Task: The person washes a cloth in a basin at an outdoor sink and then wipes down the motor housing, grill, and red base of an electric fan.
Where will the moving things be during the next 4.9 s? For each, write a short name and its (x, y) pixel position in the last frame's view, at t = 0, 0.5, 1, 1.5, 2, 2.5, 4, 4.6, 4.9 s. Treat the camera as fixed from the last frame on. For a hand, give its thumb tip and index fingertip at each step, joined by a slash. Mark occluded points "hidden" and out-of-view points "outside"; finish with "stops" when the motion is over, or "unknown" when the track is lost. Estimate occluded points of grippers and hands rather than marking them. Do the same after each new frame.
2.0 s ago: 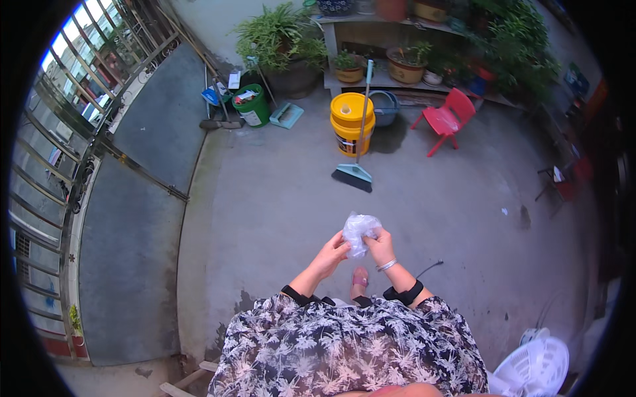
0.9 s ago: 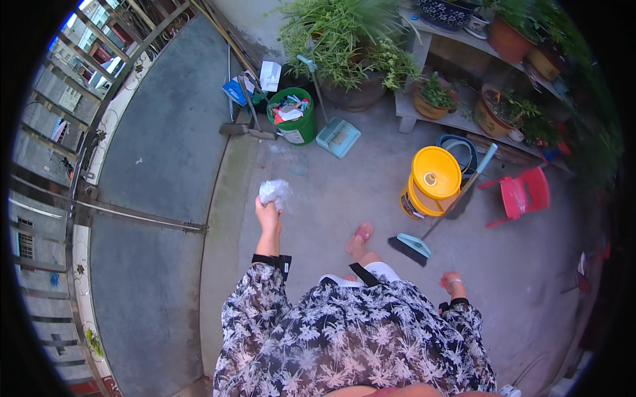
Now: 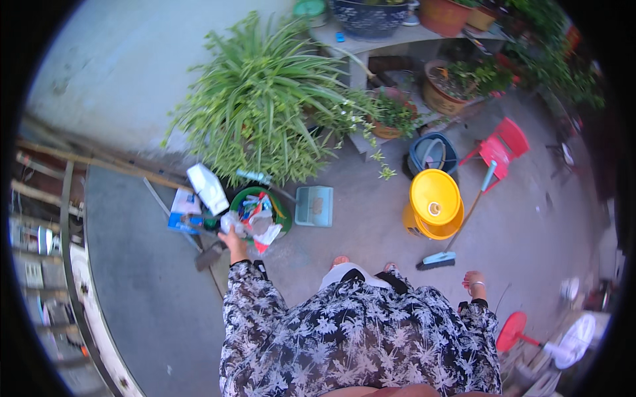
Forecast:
left hand: (234, 224)/(222, 228) (357, 191)/(355, 192) (490, 252)/(488, 255) (554, 288)/(552, 288) (589, 294)/(587, 292) unknown
right hand: (468, 270)/(465, 273) (451, 315)/(451, 313) (465, 385)/(464, 384) (495, 387)/(493, 386) (552, 362)/(551, 362) unknown

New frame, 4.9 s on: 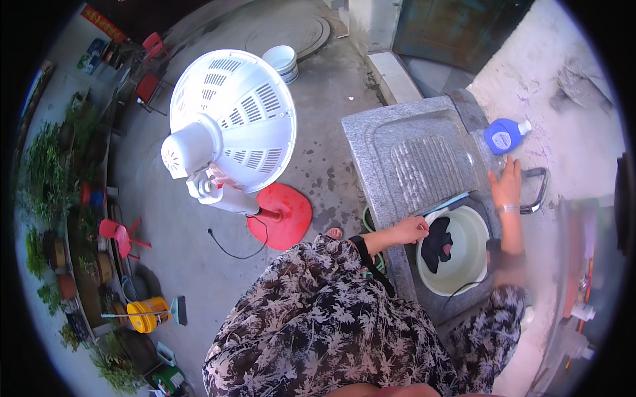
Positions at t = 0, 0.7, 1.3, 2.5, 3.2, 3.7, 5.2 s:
pale green plastic basin: (453, 251) (453, 251) (453, 251) (457, 239) (463, 236) stops
chrome swivel faucet: (543, 185) (543, 185) (543, 185) (543, 185) (544, 188) (534, 180) (526, 190)
left hand: (426, 233)/(425, 231) (402, 235)/(401, 233) (432, 227)/(433, 224) (476, 211)/(474, 209) (455, 231)/(455, 227) (444, 235)/(445, 232) (421, 247)/(421, 243)
right hand: (493, 174)/(510, 156) (490, 166)/(495, 163) (479, 196)/(491, 187) (481, 259)/(486, 265) (537, 218)/(546, 203) (521, 194)/(524, 195) (507, 228)/(513, 220)

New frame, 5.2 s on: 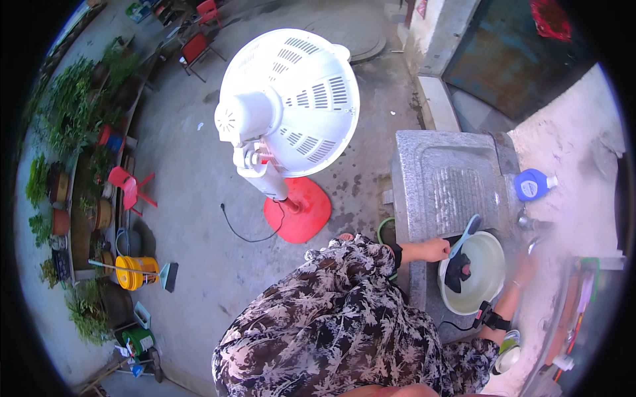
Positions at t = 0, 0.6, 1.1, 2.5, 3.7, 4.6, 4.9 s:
purple and black cloth: (458, 271) (458, 271) (470, 256) (517, 272) (520, 268) (523, 262) (519, 266)
left hand: (446, 257)/(446, 253) (463, 247)/(463, 243) (469, 248)/(471, 244) (527, 280)/(535, 276) (541, 272)/(545, 273) (537, 252)/(540, 251) (531, 258)/(528, 258)
right hand: (521, 255)/(527, 250) (517, 249)/(516, 246) (469, 254)/(473, 244) (538, 279)/(537, 279) (532, 280)/(527, 280) (541, 272)/(539, 270) (536, 262)/(530, 264)

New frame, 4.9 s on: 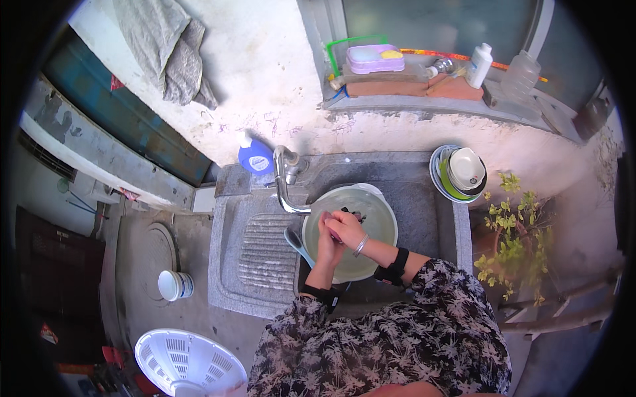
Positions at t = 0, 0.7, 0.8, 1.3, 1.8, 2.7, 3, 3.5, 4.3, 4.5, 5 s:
purple and black cloth: (344, 220) (343, 217) (335, 216) (346, 229) (338, 257) (357, 245) (341, 264) (337, 274) (354, 261) (350, 270) (352, 264)
left hand: (327, 220)/(332, 214) (328, 220)/(329, 220) (321, 223)/(331, 223) (315, 236)/(320, 235) (311, 263)/(313, 262) (330, 254)/(334, 251) (315, 266)/(315, 265) (311, 269)/(320, 266) (319, 278)/(315, 272) (315, 286)/(312, 280) (302, 303)/(305, 297)
right hand: (327, 222)/(330, 228) (334, 197)/(337, 204) (317, 231)/(324, 236) (358, 214)/(362, 214) (338, 265)/(338, 253) (345, 235)/(347, 232) (340, 260)/(345, 256) (319, 284)/(319, 283) (356, 269)/(355, 264) (360, 270)/(362, 266) (360, 266)/(362, 260)

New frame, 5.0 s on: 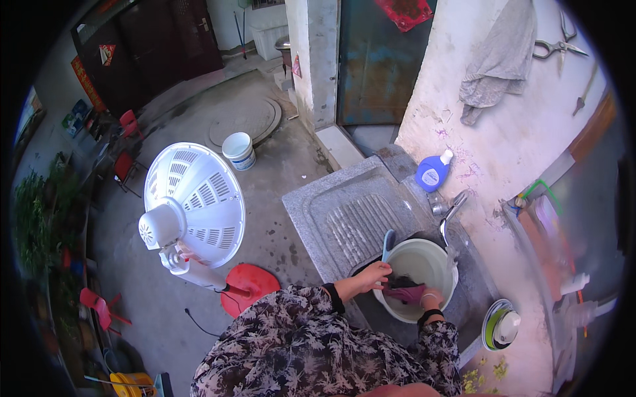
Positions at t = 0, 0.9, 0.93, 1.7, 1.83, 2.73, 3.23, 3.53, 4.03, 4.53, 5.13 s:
purple and black cloth: (403, 290) (404, 263) (404, 263) (404, 263) (404, 263) (404, 263) (404, 263) (404, 263) (404, 263) (404, 263) (414, 265)
light blue scrub brush: (388, 246) (388, 246) (388, 246) (388, 246) (388, 246) (388, 246) (388, 246) (388, 246) (388, 246) (361, 222) (368, 204)
chrome swivel faucet: (448, 216) (448, 216) (448, 216) (460, 203) stops
left hand: (392, 271)/(390, 270) (375, 248)/(376, 248) (374, 247)/(375, 247) (369, 245)/(371, 246) (370, 246)/(372, 246) (368, 250)/(369, 251) (356, 246)/(359, 247) (341, 245)/(344, 247) (338, 240)/(341, 242) (361, 245)/(363, 246) (376, 265)/(377, 264)
right hand: (420, 296)/(423, 294) (430, 225)/(437, 223) (436, 221)/(444, 220) (440, 209)/(440, 216) (440, 211)/(440, 216) (433, 234)/(432, 232) (400, 203)/(406, 196) (419, 180)/(428, 179) (423, 184)/(441, 185) (378, 235)/(379, 229) (410, 273)/(415, 267)

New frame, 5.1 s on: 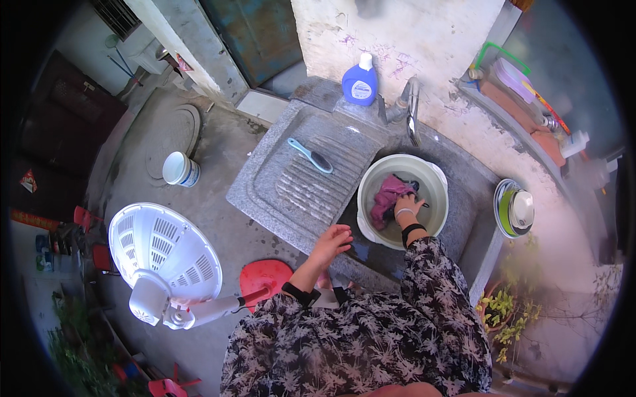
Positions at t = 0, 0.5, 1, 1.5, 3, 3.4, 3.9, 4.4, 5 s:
purple and black cloth: (393, 198) (386, 208) (397, 220) (392, 216) (392, 232) (388, 241) (392, 238) (390, 237) (374, 254)
left hand: (346, 232)/(348, 228) (369, 213)/(375, 217) (401, 210)/(397, 207) (386, 221)/(379, 216) (383, 224)/(387, 230) (380, 220)/(387, 222) (380, 218)/(401, 229) (385, 222)/(390, 222) (368, 241)/(368, 239)
right hand: (393, 209)/(395, 200) (395, 197)/(391, 202) (405, 209)/(407, 206) (402, 216)/(404, 208) (406, 221)/(402, 216) (402, 226)/(397, 226) (384, 236)/(396, 231) (393, 222)/(394, 225) (384, 236)/(380, 233)

